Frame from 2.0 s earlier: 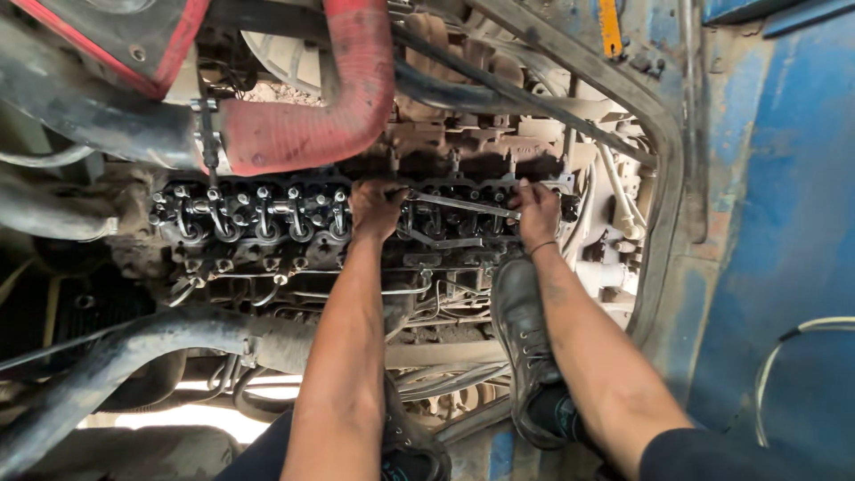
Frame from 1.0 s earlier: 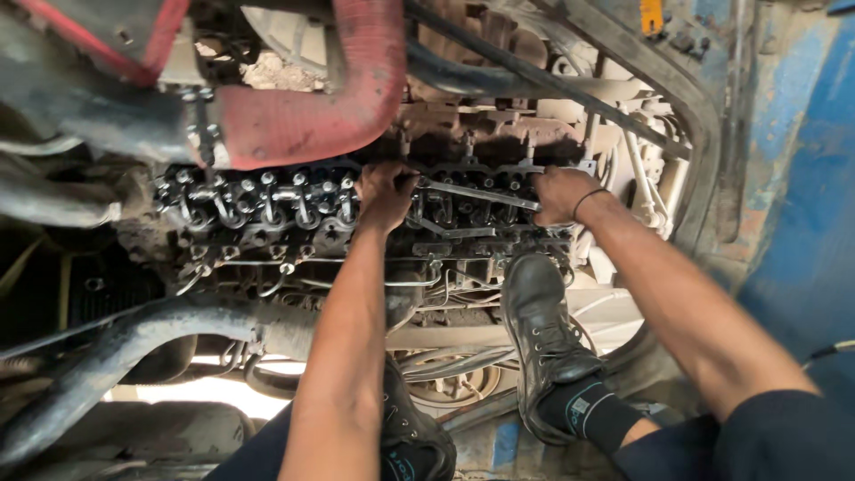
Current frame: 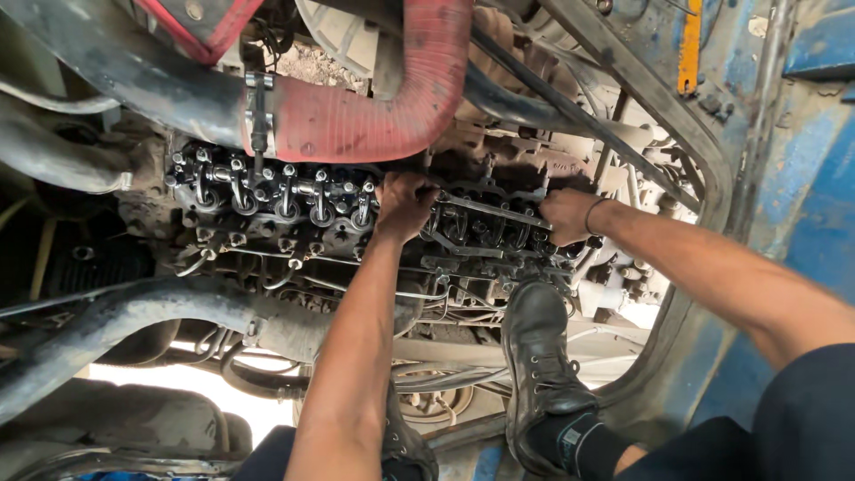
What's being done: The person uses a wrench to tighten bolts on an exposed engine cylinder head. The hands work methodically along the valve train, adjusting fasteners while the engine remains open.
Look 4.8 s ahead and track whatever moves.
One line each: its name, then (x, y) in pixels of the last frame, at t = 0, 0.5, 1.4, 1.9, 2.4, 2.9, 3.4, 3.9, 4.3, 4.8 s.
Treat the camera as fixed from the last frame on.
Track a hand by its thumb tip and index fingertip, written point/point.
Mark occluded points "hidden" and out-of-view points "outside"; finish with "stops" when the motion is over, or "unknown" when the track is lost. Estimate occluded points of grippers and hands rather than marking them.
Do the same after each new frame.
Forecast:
long steel ring wrench: (497, 211) (492, 203) (495, 204) (490, 220) (483, 229) (478, 233) (487, 207) (478, 191) (489, 182) (496, 182)
left hand: (438, 193)/(433, 186) (435, 197)/(431, 190) (436, 199)/(432, 192) (436, 199)/(434, 191) (434, 201)/(432, 192) (431, 200)/(428, 194) (432, 201)/(425, 194) (431, 202)/(426, 194) (425, 200)/(417, 182) (613, 26)/outside
right hand: (561, 235)/(563, 223) (556, 221)/(555, 211) (560, 215)/(553, 209) (546, 252)/(541, 243) (535, 268)/(532, 254) (518, 276)/(531, 210) (551, 230)/(542, 220) (471, 204)/(467, 184) (477, 203)/(478, 191) (462, 191)/(457, 177)

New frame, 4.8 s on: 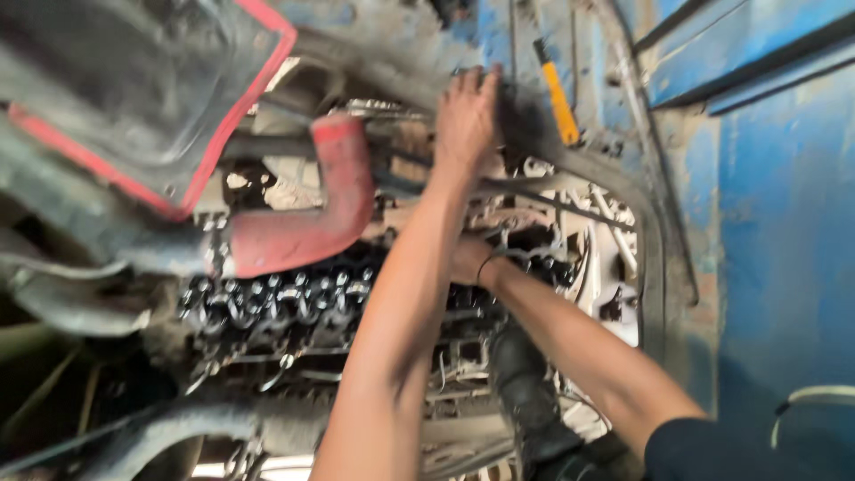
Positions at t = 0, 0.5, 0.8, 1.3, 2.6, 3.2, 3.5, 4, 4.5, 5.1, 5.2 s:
green-handled screwdriver: hidden hidden (411, 312) (383, 281) (383, 278) (384, 277) (379, 278) (392, 278) hidden hidden hidden
left hand: (483, 116)/(494, 74) (470, 136)/(461, 131) (427, 316)/(412, 302) (398, 288)/(382, 278) (395, 282)/(382, 275) (395, 284)/(381, 278) (391, 282)/(377, 276) (408, 284)/(392, 279) (419, 284)/(399, 288) stops
right hand: (428, 265)/(423, 254) (441, 270)/(433, 265) (444, 265)/(439, 258) (446, 268)/(438, 259) (447, 269)/(440, 262) (446, 268)/(441, 261) (446, 269)/(440, 261) (447, 269)/(441, 263) (445, 269)/(441, 263) (444, 260)/(441, 258) (444, 261)/(439, 259)

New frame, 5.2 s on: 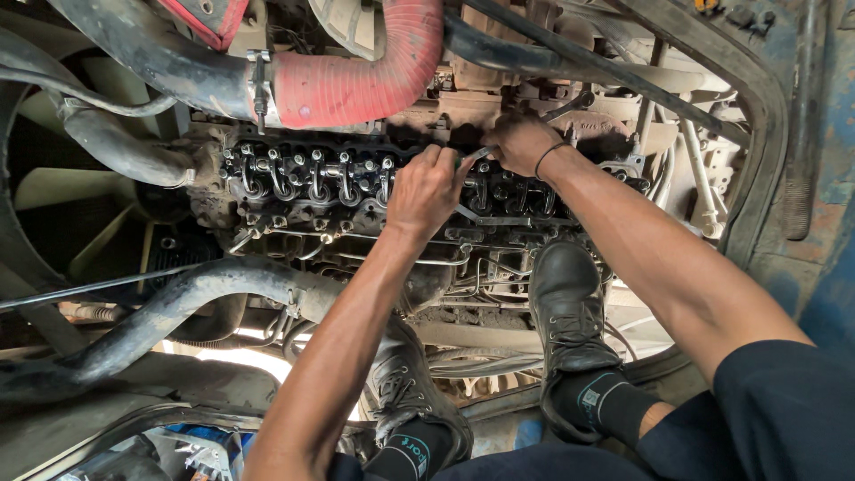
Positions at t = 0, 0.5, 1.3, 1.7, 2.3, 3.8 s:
bent metal feeler gauge: (494, 220) (494, 220) (494, 220) (494, 220) (494, 220) (474, 217)
left hand: (472, 158)/(448, 165) (450, 166)/(443, 164) (442, 183)/(442, 184) (429, 167)/(432, 166) (450, 168)/(450, 166) (457, 164)/(455, 163)
right hand: (496, 151)/(491, 148) (495, 153)/(491, 150) (501, 146)/(497, 141) (503, 146)/(502, 142) (501, 156)/(501, 150) (500, 225)/(502, 225)

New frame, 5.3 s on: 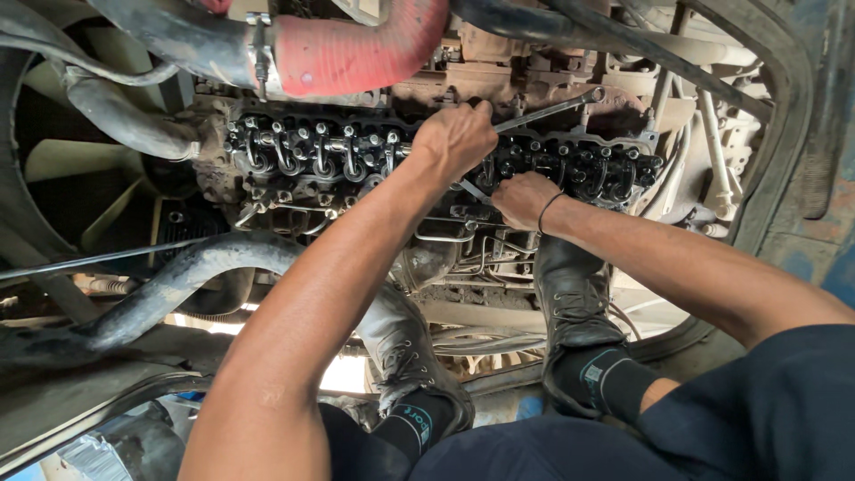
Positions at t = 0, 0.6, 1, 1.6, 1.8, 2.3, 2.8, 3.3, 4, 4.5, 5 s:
left hand: (469, 136)/(467, 131) (472, 136)/(470, 134) (462, 137)/(468, 135) (465, 128)/(468, 133) (463, 128)/(465, 133) (469, 129)/(472, 132) (472, 130)/(475, 132) (470, 132)/(474, 133) (473, 129)/(479, 127) (470, 129)/(483, 114) (474, 124)/(486, 114)

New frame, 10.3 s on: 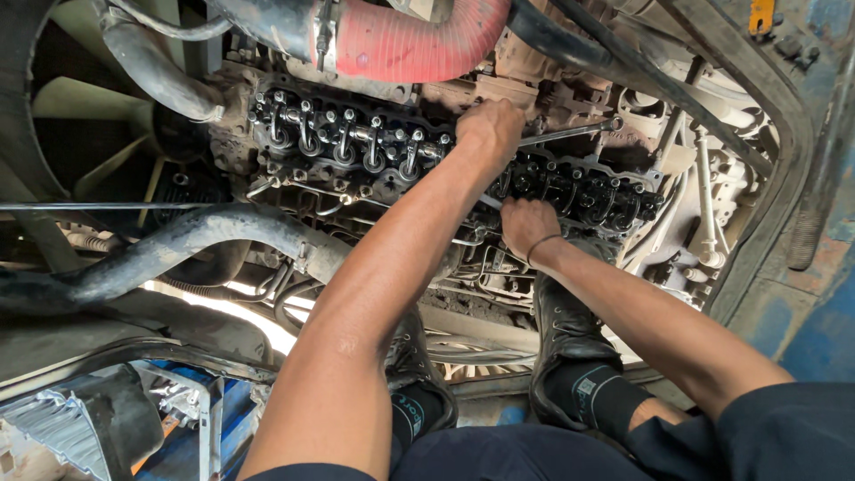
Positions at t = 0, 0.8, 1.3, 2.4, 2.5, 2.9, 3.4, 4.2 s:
long steel ring wrench: (556, 135) (556, 135) (556, 135) (560, 134) (557, 136) (547, 173) (554, 135) (543, 115)
bent metal feeler gauge: (496, 204) (497, 204) (495, 202) (515, 210) stops
right hand: (508, 219)/(510, 208) (508, 215)/(510, 215) (507, 219)/(509, 219) (534, 146)/(532, 126) (531, 148)/(530, 130) (525, 167)/(527, 160) (528, 138)/(529, 129) (524, 129)/(524, 122)

